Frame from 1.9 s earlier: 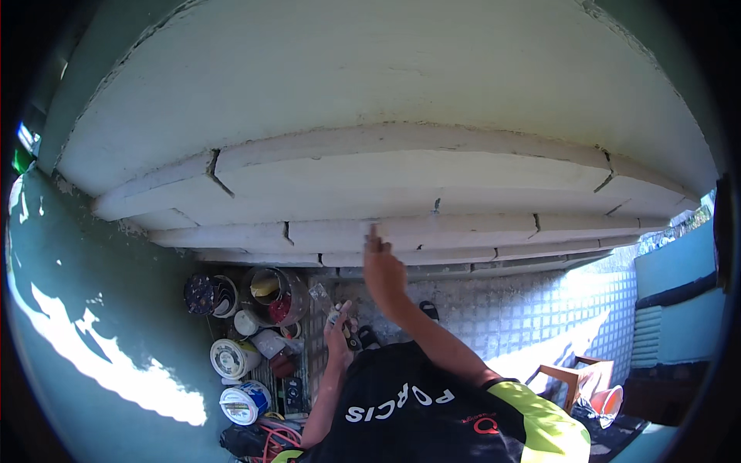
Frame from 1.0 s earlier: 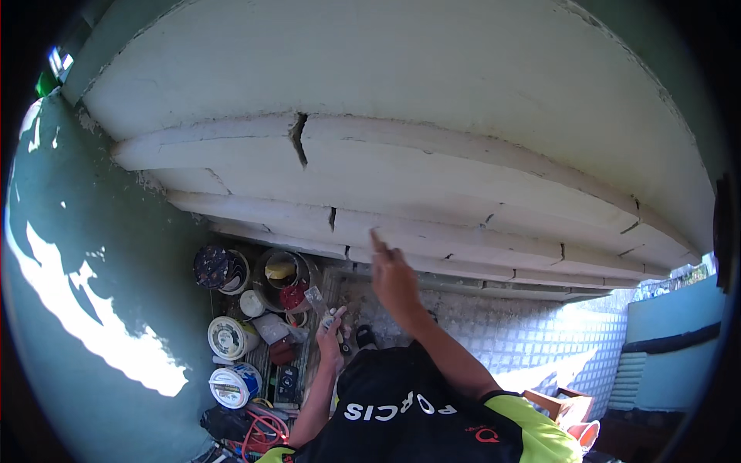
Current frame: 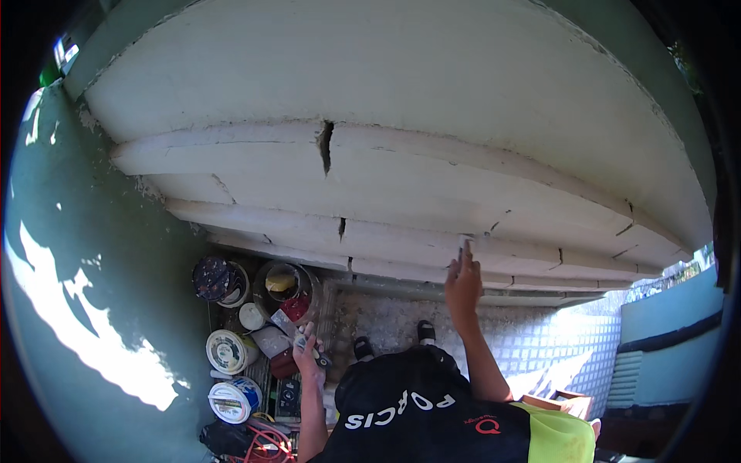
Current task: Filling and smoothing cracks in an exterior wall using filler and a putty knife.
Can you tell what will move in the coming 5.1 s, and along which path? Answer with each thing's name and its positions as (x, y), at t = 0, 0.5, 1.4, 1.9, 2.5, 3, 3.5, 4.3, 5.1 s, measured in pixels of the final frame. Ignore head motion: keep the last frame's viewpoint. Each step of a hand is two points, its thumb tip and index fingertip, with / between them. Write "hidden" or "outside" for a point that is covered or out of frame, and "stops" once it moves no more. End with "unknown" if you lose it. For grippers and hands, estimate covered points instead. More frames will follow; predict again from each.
folded piece of sandpaper: (465, 247) (505, 250) (489, 251) (548, 266) (472, 306) (496, 321) (504, 253) stops
putty knife with dark handle: (300, 336) (317, 322) (358, 320) (368, 319) (459, 299) (495, 307) (537, 308) (539, 295) (530, 294)
left hand: (310, 336)/(301, 326) (330, 323)/(322, 310) (370, 321)/(364, 311) (381, 320)/(375, 310) (466, 303)/(466, 300) (502, 315)/(499, 302) (499, 269)/(507, 264) stops
right hand: (454, 263)/(468, 241) (491, 267)/(517, 247) (485, 265)/(496, 247) (544, 272)/(553, 265) (471, 309)/(468, 301) (491, 335)/(503, 312) (535, 322)/(538, 307) (540, 309)/(539, 298) (532, 306)/(529, 296)

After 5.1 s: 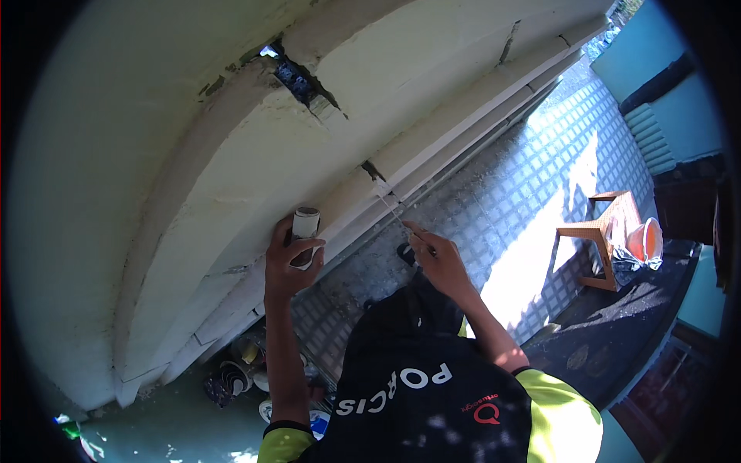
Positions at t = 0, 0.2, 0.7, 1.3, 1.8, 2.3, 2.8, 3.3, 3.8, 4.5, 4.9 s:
putty knife with dark handle: (405, 226) (410, 229) (411, 225) (407, 232) (400, 208) (400, 203) (415, 227) (410, 222) (410, 223) (399, 202) (430, 228)
right hand: (416, 241)/(409, 224) (420, 246)/(414, 232) (415, 237)/(407, 222) (414, 248)/(411, 231) (403, 218)/(399, 199) (405, 212)/(400, 194) (418, 238)/(412, 220) (417, 234)/(409, 214) (415, 236)/(408, 219) (405, 213)/(400, 195) (433, 240)/(426, 223)

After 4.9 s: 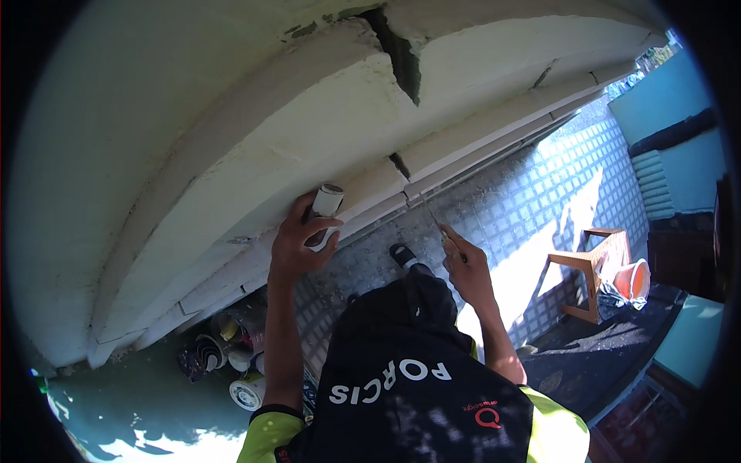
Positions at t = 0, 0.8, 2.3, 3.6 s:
putty knife with dark handle: (442, 230) (459, 242) (442, 181) (432, 179)
right hand: (444, 242)/(439, 225) (454, 257)/(461, 231) (478, 148)/(474, 164) (457, 152)/(458, 161)

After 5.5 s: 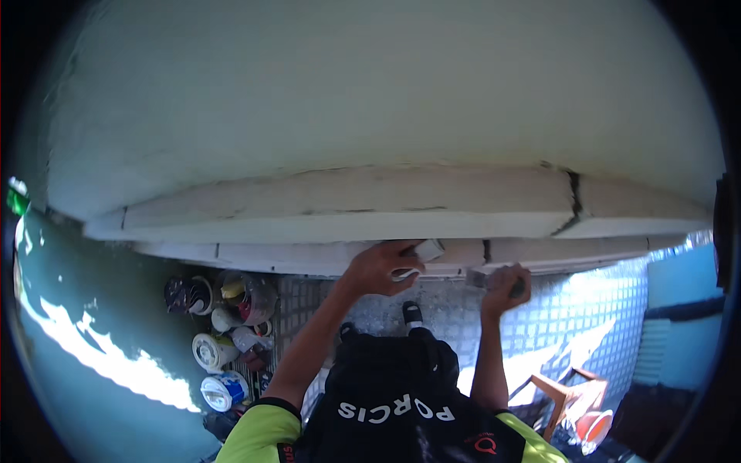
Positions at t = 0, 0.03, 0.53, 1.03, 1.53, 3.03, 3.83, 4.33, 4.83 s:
folded piece of sandpaper: (424, 252) (424, 253) (401, 286) (229, 258) (235, 252) (227, 249) (284, 251) (377, 249) (377, 253)
putty knife with dark handle: (492, 280) (495, 285) (425, 310) (403, 311) (395, 309) (387, 306) (391, 300) (412, 298) (504, 313)
left hand: (405, 278)/(414, 271) (408, 278)/(417, 271) (411, 312)/(410, 292) (238, 270)/(224, 259) (240, 262)/(229, 251) (233, 252)/(222, 247) (295, 263)/(286, 251) (388, 271)/(378, 251) (384, 285)/(384, 264)
right hand: (509, 271)/(506, 275) (517, 275)/(513, 280) (454, 298)/(439, 291) (417, 283)/(403, 292) (405, 279)/(399, 288) (391, 272)/(386, 287) (393, 271)/(389, 285) (440, 281)/(426, 288) (553, 308)/(522, 305)

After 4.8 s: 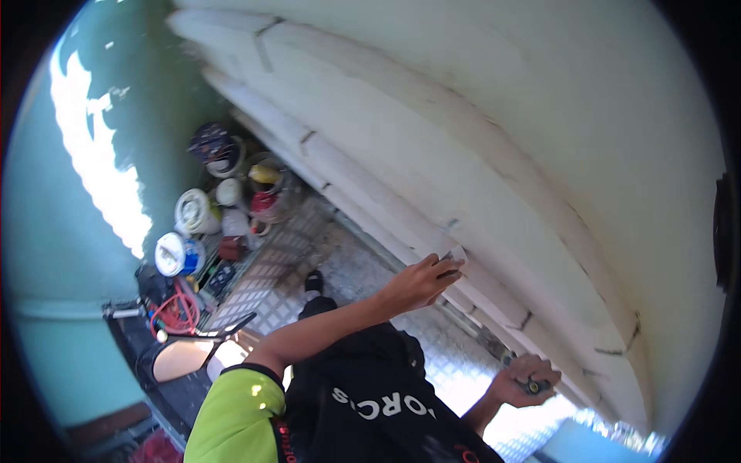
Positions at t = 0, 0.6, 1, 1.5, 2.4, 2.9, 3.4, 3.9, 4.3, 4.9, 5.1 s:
folded piece of sandpaper: (454, 258) (327, 250) (297, 257) (266, 204) (316, 142) (284, 124) (272, 109) (266, 104) (298, 132) (301, 138) (275, 111)
putty knife with dark handle: (520, 376) (433, 328) (315, 263) (260, 239) (201, 221) (212, 213) (205, 203) (196, 203) (191, 217) (188, 221) (196, 207)
left hand: (436, 285)/(454, 271) (330, 265)/(318, 243) (296, 279)/(279, 247) (256, 257)/(249, 224) (200, 231)/(208, 229) (210, 225)/(217, 219) (203, 215)/(212, 214) (195, 217)/(205, 213) (193, 227)/(202, 221) (193, 231)/(201, 227) (196, 219)/(205, 214)
right hand: (554, 394)/(534, 378) (411, 327)/(425, 313) (293, 258)/(304, 241) (267, 198)/(274, 195) (311, 163)/(318, 142) (286, 145)/(287, 128) (282, 130)/(273, 114) (277, 121)/(269, 107) (303, 152)/(292, 132) (308, 156)/(294, 139) (285, 130)/(275, 114)

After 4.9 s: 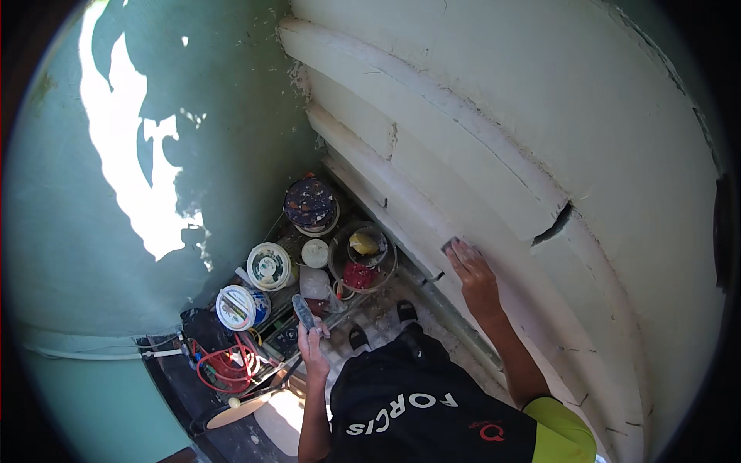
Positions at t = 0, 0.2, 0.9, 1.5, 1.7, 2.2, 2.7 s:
folded piece of sandpaper: (452, 247) (419, 203) (406, 186) (372, 153) (386, 172) (356, 140) (346, 135)
putty knife with dark handle: (303, 314) (316, 300) (319, 308) (333, 315) (324, 325) (324, 326) (330, 321)
left hand: (314, 328)/(319, 320) (321, 318)/(328, 309) (325, 325)/(330, 317) (338, 332)/(341, 325) (332, 341)/(334, 332) (332, 342)/(334, 333) (339, 338)/(341, 329)
right hand: (457, 268)/(445, 247) (431, 230)/(420, 208) (422, 211)/(405, 192) (385, 171)/(368, 156) (398, 189)/(380, 173) (363, 152)/(354, 140) (353, 147)/(342, 135)

